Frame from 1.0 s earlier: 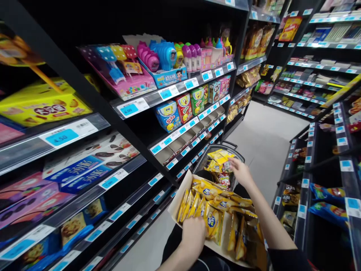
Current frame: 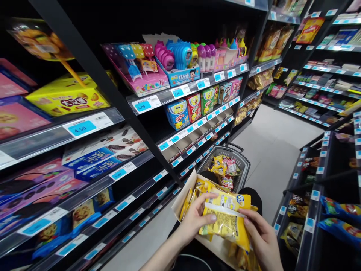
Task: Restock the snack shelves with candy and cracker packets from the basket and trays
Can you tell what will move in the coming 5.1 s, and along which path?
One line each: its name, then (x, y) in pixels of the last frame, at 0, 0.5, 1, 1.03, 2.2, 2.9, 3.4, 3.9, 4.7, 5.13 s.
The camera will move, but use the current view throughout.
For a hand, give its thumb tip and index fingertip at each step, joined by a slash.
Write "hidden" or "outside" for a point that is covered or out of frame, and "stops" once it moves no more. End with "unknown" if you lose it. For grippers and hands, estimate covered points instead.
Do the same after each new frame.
yellow cracker packet: (227, 215) (229, 217) (234, 221) (234, 221) (235, 226) (241, 228) (242, 234) (250, 230) (243, 226) (254, 237)
left hand: (216, 216)/(217, 196) (222, 221)/(220, 214) (223, 221)/(221, 217) (224, 221)/(220, 217) (223, 228)/(220, 218) (219, 222)/(224, 217) (220, 218)/(215, 230) (230, 216)/(221, 231) (223, 222)/(219, 220) (222, 223)/(224, 218)
right hand: (244, 220)/(239, 213) (237, 222)/(233, 221) (237, 227)/(232, 225) (237, 227)/(232, 225) (240, 230)/(248, 244) (260, 246)/(254, 230) (261, 234)/(262, 250) (268, 230)/(266, 241) (263, 235)/(262, 224) (277, 244)/(266, 241)

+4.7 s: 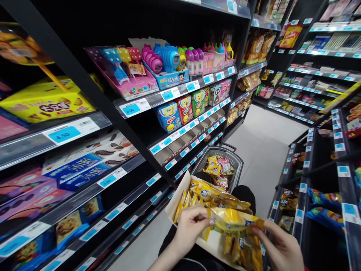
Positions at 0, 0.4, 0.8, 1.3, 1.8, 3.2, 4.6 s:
yellow cracker packet: (235, 222) (244, 232) (239, 231) (237, 175) hidden hidden hidden
yellow cracker packet: hidden hidden hidden (236, 240) (237, 238) (242, 232) (241, 223)
left hand: (216, 221)/(213, 219) (215, 221)/(217, 217) (223, 232)/(229, 231) (234, 256)/(234, 232) (231, 245)/(229, 243) (237, 231)/(235, 218) (239, 223)/(235, 222)
right hand: (254, 229)/(253, 219) (266, 236)/(255, 234) (271, 232)/(257, 212) (242, 171)/(242, 173) (240, 184)/(238, 185) (259, 237)/(255, 227) (248, 226)/(253, 235)

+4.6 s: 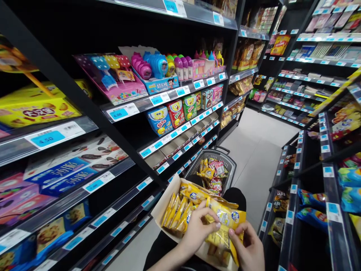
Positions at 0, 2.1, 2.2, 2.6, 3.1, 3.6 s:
yellow cracker packet: (225, 225) (219, 220) (213, 205) (196, 167) hidden hidden
yellow cracker packet: hidden hidden hidden (219, 232) (215, 210) (221, 218)
left hand: (222, 226)/(219, 225) (204, 222)/(204, 213) (206, 230)/(206, 219) (210, 252)/(211, 251) (215, 234)/(221, 228) (206, 218)/(210, 196)

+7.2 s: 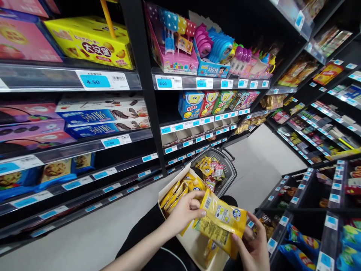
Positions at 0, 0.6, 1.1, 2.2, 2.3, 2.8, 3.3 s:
yellow cracker packet: (222, 223) (225, 223) (226, 229) hidden hidden hidden hidden
yellow cracker packet: hidden hidden hidden (224, 224) (225, 222) (228, 232) (224, 233)
left hand: (210, 216)/(206, 203) (208, 214)/(205, 218) (204, 222)/(214, 225) (218, 238)/(216, 238) (223, 244)/(219, 242) (216, 228)/(218, 204) (218, 231)/(215, 224)
right hand: (238, 232)/(245, 213) (239, 238)/(235, 237) (244, 234)/(244, 232) (226, 226)/(232, 212) (228, 231)/(236, 214) (242, 242)/(237, 233) (231, 238)/(227, 236)

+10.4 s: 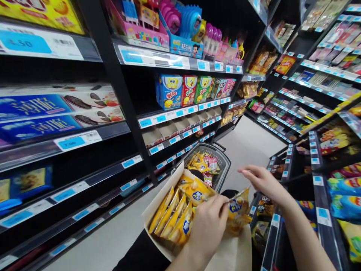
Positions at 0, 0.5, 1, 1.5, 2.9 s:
yellow cracker packet: (237, 211) (263, 234) (257, 243) (247, 229) (250, 232)
left hand: (225, 204)/(230, 205) (252, 258)/(249, 213) (245, 246)/(247, 228) (242, 232)/(237, 221) (232, 214)/(231, 208)
right hand: (240, 172)/(237, 176) (277, 246)/(275, 233) (265, 256)/(270, 248) (257, 241)/(260, 246) (273, 244)/(277, 246)

